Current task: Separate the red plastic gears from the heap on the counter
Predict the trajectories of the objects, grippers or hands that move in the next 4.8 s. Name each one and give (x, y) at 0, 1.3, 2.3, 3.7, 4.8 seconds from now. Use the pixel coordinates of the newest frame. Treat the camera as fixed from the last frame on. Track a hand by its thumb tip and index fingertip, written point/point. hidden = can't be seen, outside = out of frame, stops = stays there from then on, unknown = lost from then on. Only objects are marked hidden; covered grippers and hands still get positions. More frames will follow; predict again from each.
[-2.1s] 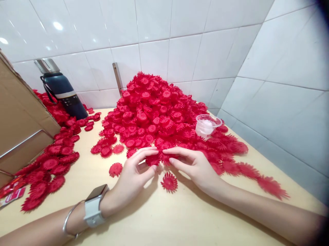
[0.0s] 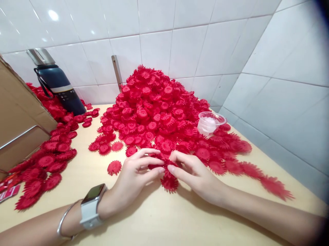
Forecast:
small stack of red gear-shaped pieces: (164, 164) (164, 167) (155, 161) (163, 163) (162, 167)
left hand: (163, 169)/(168, 168) (164, 171)/(168, 174) (163, 167)/(164, 167) (164, 167)/(166, 173) (164, 174)/(165, 180)
right hand: (167, 165)/(175, 173) (168, 169)/(174, 189) (170, 157)/(188, 179) (177, 166)/(161, 152) (169, 169)/(174, 181)

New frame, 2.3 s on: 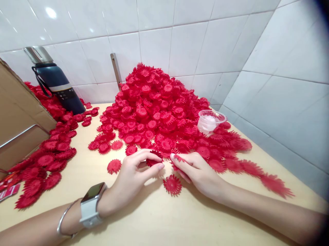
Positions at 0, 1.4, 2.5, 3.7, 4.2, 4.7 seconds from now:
small stack of red gear-shaped pieces: (155, 159) (163, 162) (162, 166) (159, 163) (163, 162) (162, 162)
left hand: (162, 166)/(164, 166) (163, 165)/(165, 172) (163, 173)/(164, 178) (163, 169)/(163, 173) (161, 165)/(164, 173) (160, 167)/(162, 173)
right hand: (169, 155)/(188, 177) (176, 164)/(160, 151) (168, 168)/(174, 180) (166, 171)/(169, 183) (169, 162)/(175, 176) (170, 161)/(177, 174)

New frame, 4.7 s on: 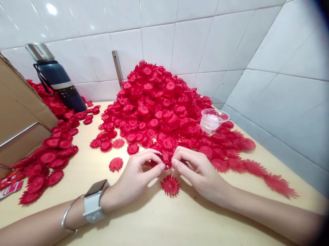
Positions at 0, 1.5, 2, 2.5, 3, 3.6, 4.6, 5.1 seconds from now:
small stack of red gear-shaped pieces: (164, 161) (164, 160) (154, 153) (165, 158) (164, 159) (159, 157) (168, 174) (167, 173)
left hand: (162, 165)/(164, 172) (168, 170)/(172, 154) (153, 153)/(150, 143) (166, 169)/(166, 150) (164, 166)/(166, 153) (160, 159)/(161, 149) (167, 170)/(173, 166) (159, 173)/(160, 162)
right hand: (173, 160)/(179, 173) (171, 165)/(170, 172) (182, 145)/(185, 147) (170, 166)/(167, 164) (170, 160)/(171, 166) (181, 149)/(184, 146) (176, 169)/(168, 177) (178, 171)/(173, 181)

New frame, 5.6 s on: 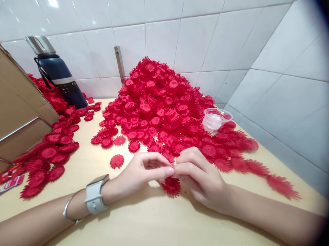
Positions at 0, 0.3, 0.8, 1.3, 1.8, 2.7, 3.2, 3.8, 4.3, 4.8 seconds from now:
small stack of red gear-shaped pieces: (171, 179) (175, 184) (174, 175) (173, 175) (171, 169) (171, 169) (163, 160) (169, 162) (169, 164) (170, 168)
left hand: (174, 172)/(175, 171) (171, 176)/(173, 176) (171, 165)/(175, 171) (168, 166)/(170, 173) (168, 164)/(171, 165) (168, 169)/(169, 175) (158, 163)/(157, 168) (165, 169)/(167, 171) (171, 174)/(170, 176) (167, 172)/(169, 182)
right hand: (182, 171)/(174, 181) (180, 174)/(174, 185) (183, 166)/(180, 176) (183, 167)/(180, 177) (181, 164)/(176, 172) (180, 167)/(175, 174) (196, 144)/(197, 141) (171, 169)/(172, 169) (172, 170)/(174, 173) (175, 169)/(179, 179)

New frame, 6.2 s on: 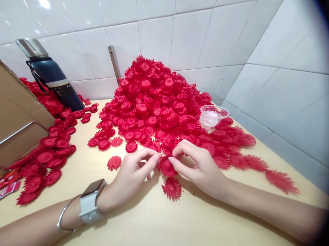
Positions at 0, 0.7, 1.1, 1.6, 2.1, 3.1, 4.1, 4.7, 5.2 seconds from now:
small stack of red gear-shaped pieces: (166, 165) (168, 161) (167, 163) (168, 163) (167, 165) (168, 166) (165, 172) (165, 164) (165, 159)
left hand: (160, 158)/(163, 165) (165, 164)/(167, 166) (165, 165)/(167, 169) (164, 166)/(167, 170) (165, 168)/(168, 170) (167, 169)/(169, 170) (162, 172)/(163, 175) (156, 169)/(155, 171) (157, 158)/(156, 163)
right hand: (172, 158)/(176, 165) (175, 156)/(177, 159) (169, 162)/(170, 167) (168, 160)/(169, 166) (171, 163)/(168, 167) (171, 166)/(169, 172) (170, 175)/(173, 183) (184, 153)/(190, 159) (181, 145)/(186, 152)

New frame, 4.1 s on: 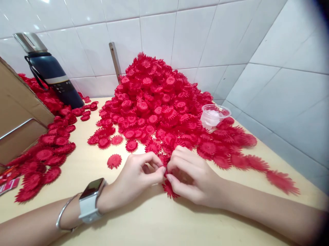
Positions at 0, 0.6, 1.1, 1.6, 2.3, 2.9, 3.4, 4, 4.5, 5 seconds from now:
small stack of red gear-shaped pieces: (166, 171) (166, 163) (166, 158) (166, 158) (166, 157) (166, 160) (168, 162) (166, 159) stops
left hand: (162, 171)/(163, 174) (156, 168)/(155, 170) (157, 157)/(156, 162) (157, 155)/(156, 161) (157, 155)/(155, 162) (161, 159)/(161, 164) (165, 160)/(169, 165) (164, 156)/(169, 169) stops
right hand: (171, 174)/(174, 182) (185, 152)/(191, 158) (182, 144)/(187, 152) (181, 145)/(184, 155) (179, 149)/(183, 153) (172, 167)/(170, 169) (173, 159)/(169, 163) (168, 161)/(171, 165) stops

